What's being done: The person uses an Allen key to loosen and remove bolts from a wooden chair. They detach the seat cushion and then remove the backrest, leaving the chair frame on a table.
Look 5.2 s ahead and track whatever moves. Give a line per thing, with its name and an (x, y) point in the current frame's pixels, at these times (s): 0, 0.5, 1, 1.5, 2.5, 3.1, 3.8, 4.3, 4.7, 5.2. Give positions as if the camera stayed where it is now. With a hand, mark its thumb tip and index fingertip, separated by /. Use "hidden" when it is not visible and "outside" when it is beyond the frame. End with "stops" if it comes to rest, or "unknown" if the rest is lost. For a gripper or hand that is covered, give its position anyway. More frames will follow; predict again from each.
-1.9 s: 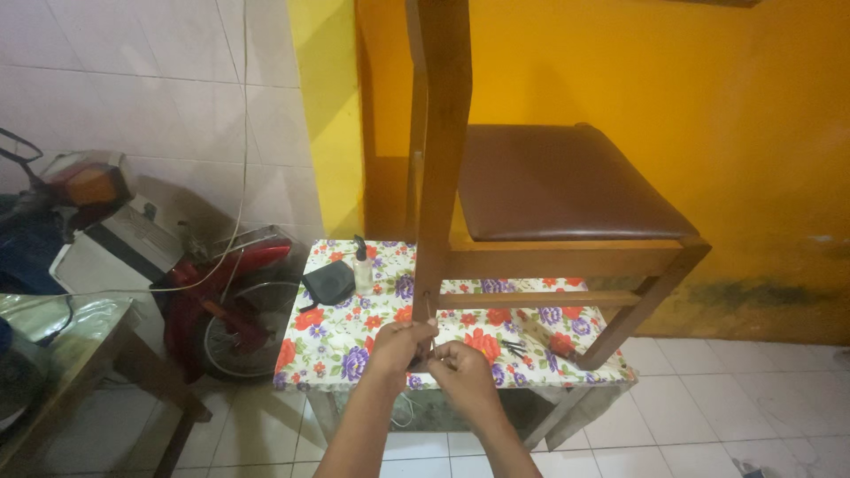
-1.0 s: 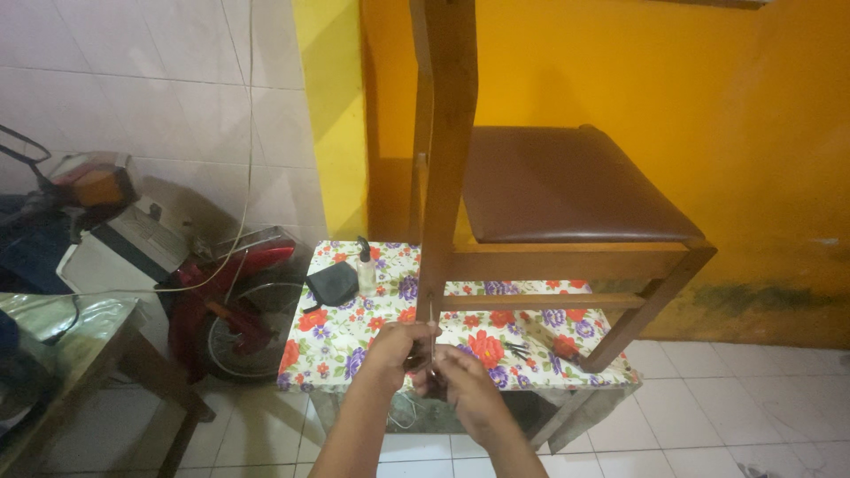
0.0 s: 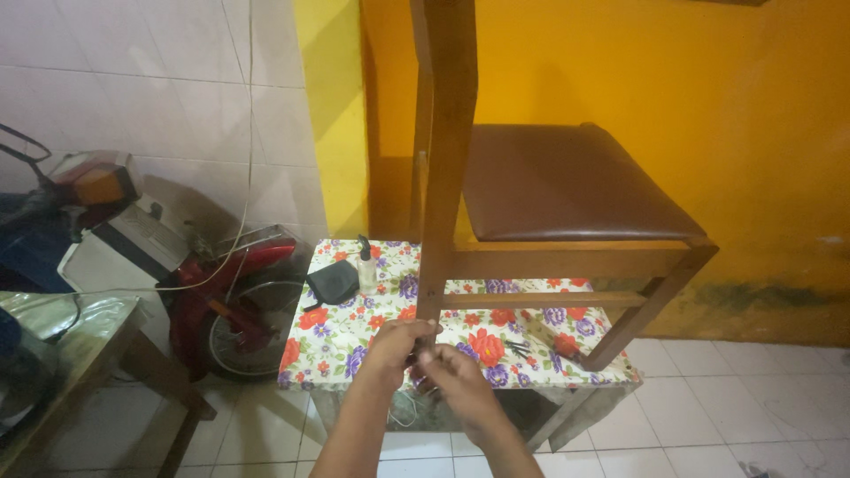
silver L-shaped Allen key: (434, 335) (430, 333) (434, 333) (428, 332) (434, 339) (434, 344) (432, 346) (433, 345) (437, 368) (452, 367)
left hand: (428, 325)/(436, 329) (427, 322)/(437, 330) (433, 323)/(441, 331) (430, 323)/(441, 331) (432, 322)/(439, 332) (433, 328)/(436, 337) (428, 330)/(435, 339) (430, 329)/(440, 338) (432, 309)/(432, 324) (428, 304)/(436, 315)
right hand: (426, 358)/(418, 366) (423, 356)/(419, 367) (419, 370)/(432, 360) (426, 367)/(431, 371) (443, 353)/(436, 356) (444, 349)/(434, 355) (436, 352)/(431, 356) (440, 353)/(431, 355) (438, 356)/(439, 364) (456, 381)/(456, 384)

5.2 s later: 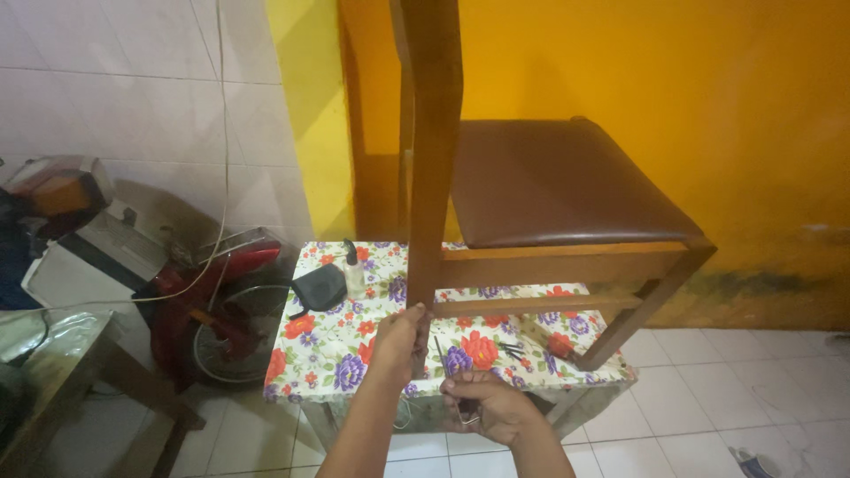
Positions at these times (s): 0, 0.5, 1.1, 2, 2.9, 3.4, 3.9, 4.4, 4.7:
silver L-shaped Allen key: (446, 370) (469, 388) (519, 376) (559, 391) (566, 393) (578, 367) (643, 338) (694, 307) (713, 288)
dark metal bolt: (420, 307) (419, 311) (481, 339) (511, 356) hidden hidden hidden hidden hidden
left hand: (422, 307)/(430, 318) (418, 318)/(428, 327) (485, 356)/(482, 370) (517, 356)/(512, 363) (500, 360)/(491, 357) (491, 322)/(488, 316) (512, 310)/(508, 305) (642, 304)/(633, 299) (695, 316)/(686, 314)
right hand: (450, 384)/(451, 388) (471, 381)/(462, 385) (515, 382)/(508, 381) (555, 396)/(553, 398) (564, 397)/(557, 399) (574, 364)/(568, 372) (643, 339)/(630, 343) (694, 309)/(678, 314) (710, 292)/(694, 292)

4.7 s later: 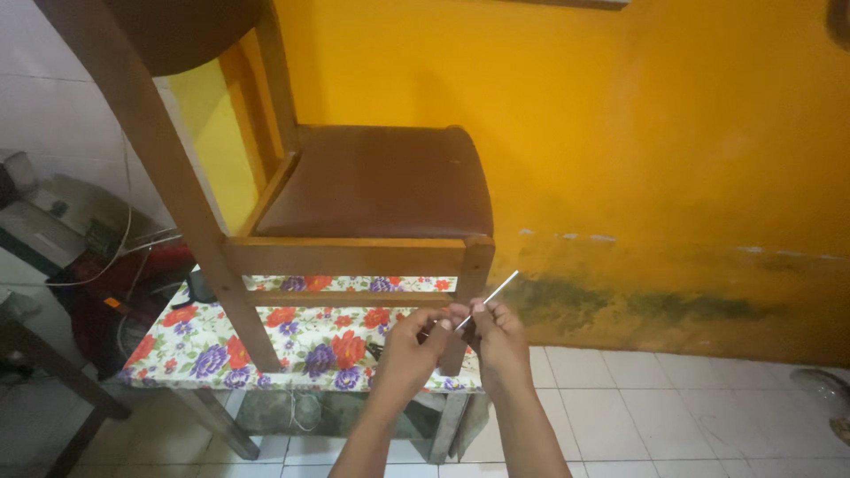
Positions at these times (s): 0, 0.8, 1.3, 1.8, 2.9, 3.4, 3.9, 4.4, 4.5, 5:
silver L-shaped Allen key: (486, 300) (507, 299) (525, 293) (520, 305) (535, 292) (499, 245) (466, 286) (493, 290) (494, 296) (532, 256)
dark metal bolt: (475, 268) (475, 268) (475, 268) (475, 268) (497, 272) (501, 269) (506, 266) (497, 266) stops
left hand: (446, 326)/(448, 324) (465, 296)/(460, 292) (485, 282)/(490, 286) (494, 280)/(496, 293) (500, 273)/(513, 294) (485, 282)/(502, 284) (414, 283)/(422, 292) (469, 322)/(479, 318) (467, 323)/(481, 322) (455, 309)/(461, 313)
right hand: (480, 304)/(471, 304) (509, 294)/(505, 297) (523, 288)/(519, 290) (519, 295)/(502, 298) (532, 285)/(521, 292) (497, 257)/(497, 257) (465, 291)/(464, 285) (493, 294)/(485, 304) (502, 300)/(477, 307) (521, 266)/(505, 268)

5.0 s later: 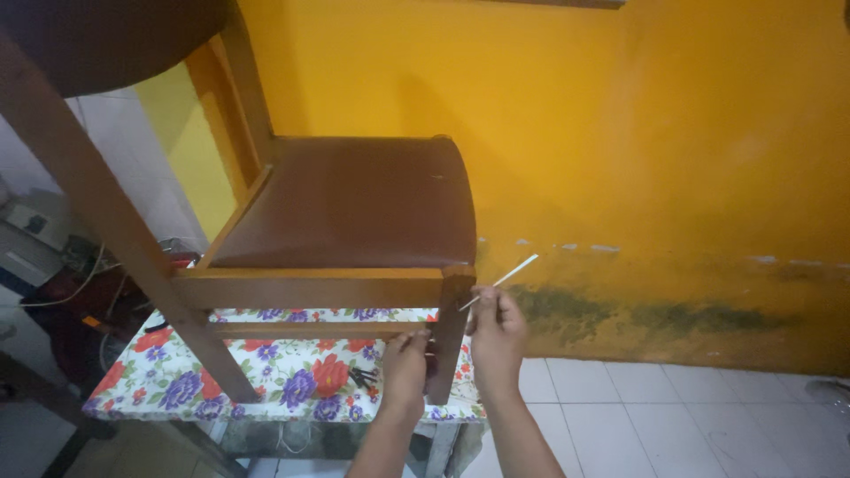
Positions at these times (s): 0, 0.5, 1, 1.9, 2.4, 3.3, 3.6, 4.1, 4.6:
silver L-shaped Allen key: (498, 283) (465, 275) (469, 337) (452, 339) (462, 352) stops
left hand: (423, 337)/(429, 341) (439, 339)/(443, 318) (440, 357)/(449, 355) (443, 369)/(437, 378) (458, 383)/(466, 400) (459, 376)/(467, 389) (470, 374)/(469, 392) (461, 374)/(466, 386) (465, 369)/(464, 388)
right hand: (487, 293)/(470, 296) (457, 290)/(451, 303) (466, 340)/(450, 346) (453, 334)/(443, 339) (471, 342)/(454, 344) (460, 344)/(455, 346) (459, 342)/(458, 346) (454, 343)/(454, 351) (465, 343)/(452, 346)

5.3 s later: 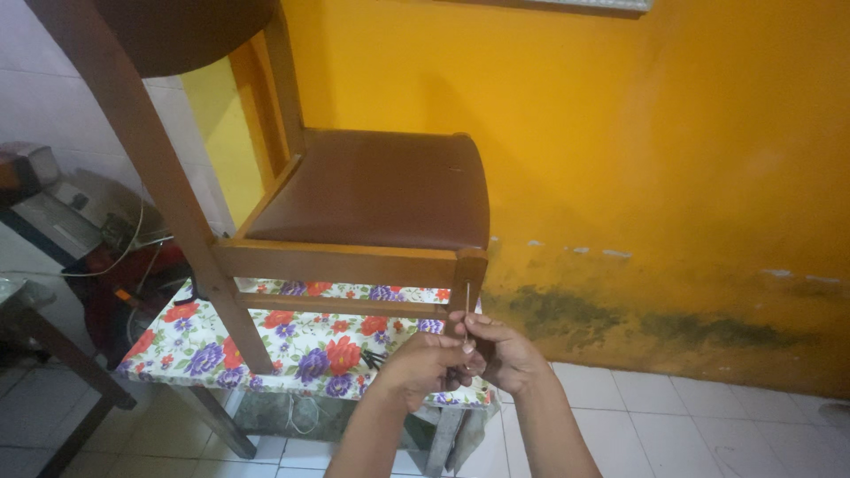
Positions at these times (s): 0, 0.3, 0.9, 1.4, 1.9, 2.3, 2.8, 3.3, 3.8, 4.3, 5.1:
left hand: (472, 347)/(478, 362) (470, 345)/(471, 354) (472, 338)/(478, 353) (468, 343)/(476, 357) (471, 335)/(477, 344) (476, 338)/(475, 358) (475, 338)/(472, 357) (468, 334)/(474, 348) (469, 332)/(476, 344) (467, 335)/(468, 347) (469, 335)/(467, 355)

